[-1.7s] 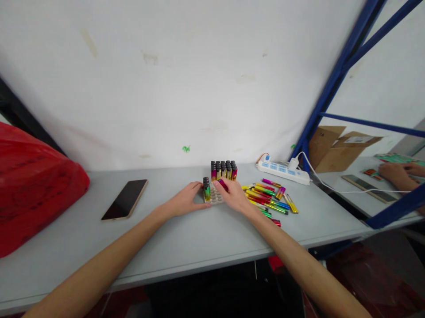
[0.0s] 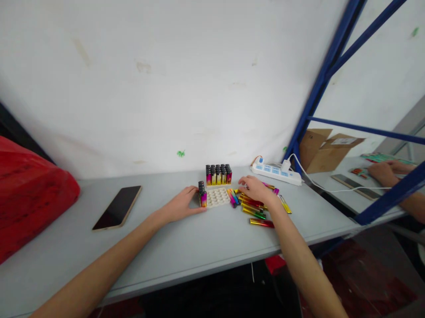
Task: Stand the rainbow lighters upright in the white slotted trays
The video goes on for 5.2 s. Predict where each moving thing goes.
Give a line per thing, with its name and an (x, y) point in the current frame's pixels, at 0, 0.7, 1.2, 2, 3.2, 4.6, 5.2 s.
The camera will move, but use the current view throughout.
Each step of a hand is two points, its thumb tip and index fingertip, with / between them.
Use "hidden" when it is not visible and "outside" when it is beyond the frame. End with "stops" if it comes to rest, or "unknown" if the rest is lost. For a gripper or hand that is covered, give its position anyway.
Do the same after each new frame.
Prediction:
white slotted tray: (216, 198) (215, 197) (215, 203) (216, 209) (215, 209) (214, 203) (214, 202)
silver and gold lighter: hidden (240, 175) (233, 179) (220, 186) (213, 190) (208, 188) (208, 188)
blue and gold lighter: (236, 198) (236, 198) hidden hidden hidden (234, 170) (223, 182)
left hand: (207, 210)/(203, 194) (206, 209)/(202, 193) (204, 216)/(204, 192) (205, 219)/(208, 194) (205, 218)/(207, 196) (205, 211)/(204, 194) (205, 211)/(205, 192)
right hand: (239, 186)/(238, 185) (236, 173)/(237, 174) unknown

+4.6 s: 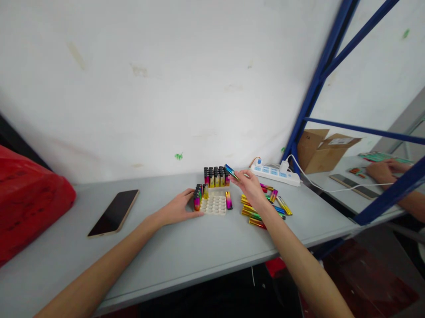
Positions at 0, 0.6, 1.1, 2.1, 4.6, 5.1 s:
blue and gold lighter: (232, 172) (221, 185) (222, 185) (214, 194) (206, 193) (206, 193)
pink and gold lighter: (228, 201) (228, 201) hidden hidden (229, 199) (231, 192)
right hand: (235, 172)/(240, 175) (221, 184)/(221, 180) (214, 184)/(218, 189) (209, 191)/(215, 198) (228, 192)/(229, 192) (229, 185)/(229, 181)

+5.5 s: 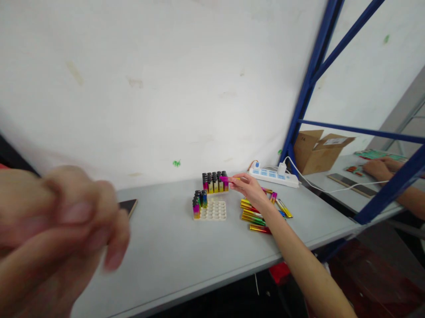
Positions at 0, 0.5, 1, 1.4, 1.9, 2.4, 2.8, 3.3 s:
pink and gold lighter: (228, 179) (228, 184) (219, 187) (218, 189) (210, 202) (204, 201) (205, 201) (204, 198)
right hand: (232, 179)/(234, 179) (221, 182)/(223, 187) (211, 184)/(220, 194) (211, 188)/(218, 196) (205, 197)/(212, 204) (201, 205)/(206, 206) (201, 206)/(205, 206) (201, 205)/(208, 203)

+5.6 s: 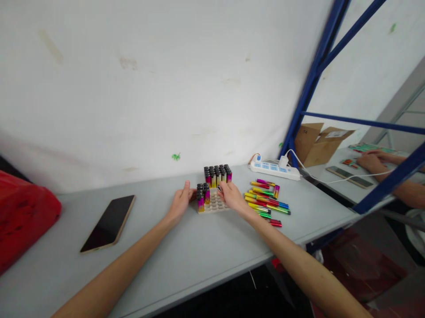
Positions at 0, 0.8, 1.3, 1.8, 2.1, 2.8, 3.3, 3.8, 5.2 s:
silver and gold lighter: (221, 190) (221, 185) (209, 198) (207, 199) (208, 200) (208, 200) (208, 200) (208, 200) hidden
green and gold lighter: (260, 185) (260, 185) (260, 185) (260, 185) (260, 186) (261, 186) (224, 188) (225, 197) (211, 202)
right hand: (216, 181)/(220, 196) (223, 177)/(215, 193) (207, 195)/(214, 202) (205, 203)/(213, 205) (239, 185)/(241, 190) (261, 188)/(261, 184) (217, 180)/(219, 188) (214, 196)/(223, 203) (206, 202)/(212, 201)

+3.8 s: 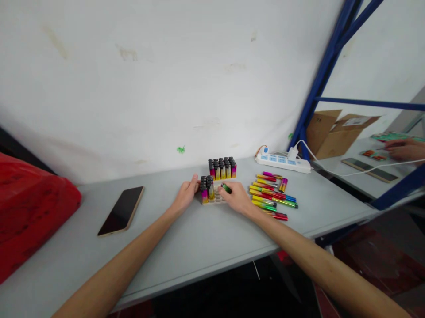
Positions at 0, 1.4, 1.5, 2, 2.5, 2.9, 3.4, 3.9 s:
green and gold lighter: (226, 188) (211, 194) (211, 194) (212, 193) (214, 194) (212, 195) (211, 195) (205, 194)
right hand: (217, 187)/(226, 195) (209, 193)/(215, 193) (209, 193)/(217, 191) (207, 192)/(213, 187) (209, 195)/(218, 192) (206, 195)/(215, 190) (205, 198)/(214, 191) (255, 177)/(257, 180)

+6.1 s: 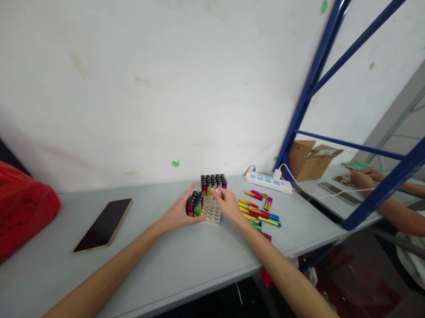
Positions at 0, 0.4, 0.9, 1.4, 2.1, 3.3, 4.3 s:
silver and gold lighter: (218, 192) (218, 195) (214, 201) (208, 201) (208, 201) (208, 201) hidden
pink and gold lighter: (260, 194) (260, 194) (260, 194) (260, 194) (261, 192) hidden (209, 203)
right hand: (212, 189)/(218, 201) (211, 194)/(217, 202) (210, 194)/(216, 202) (205, 202)/(210, 205) (261, 194)/(258, 192) unknown

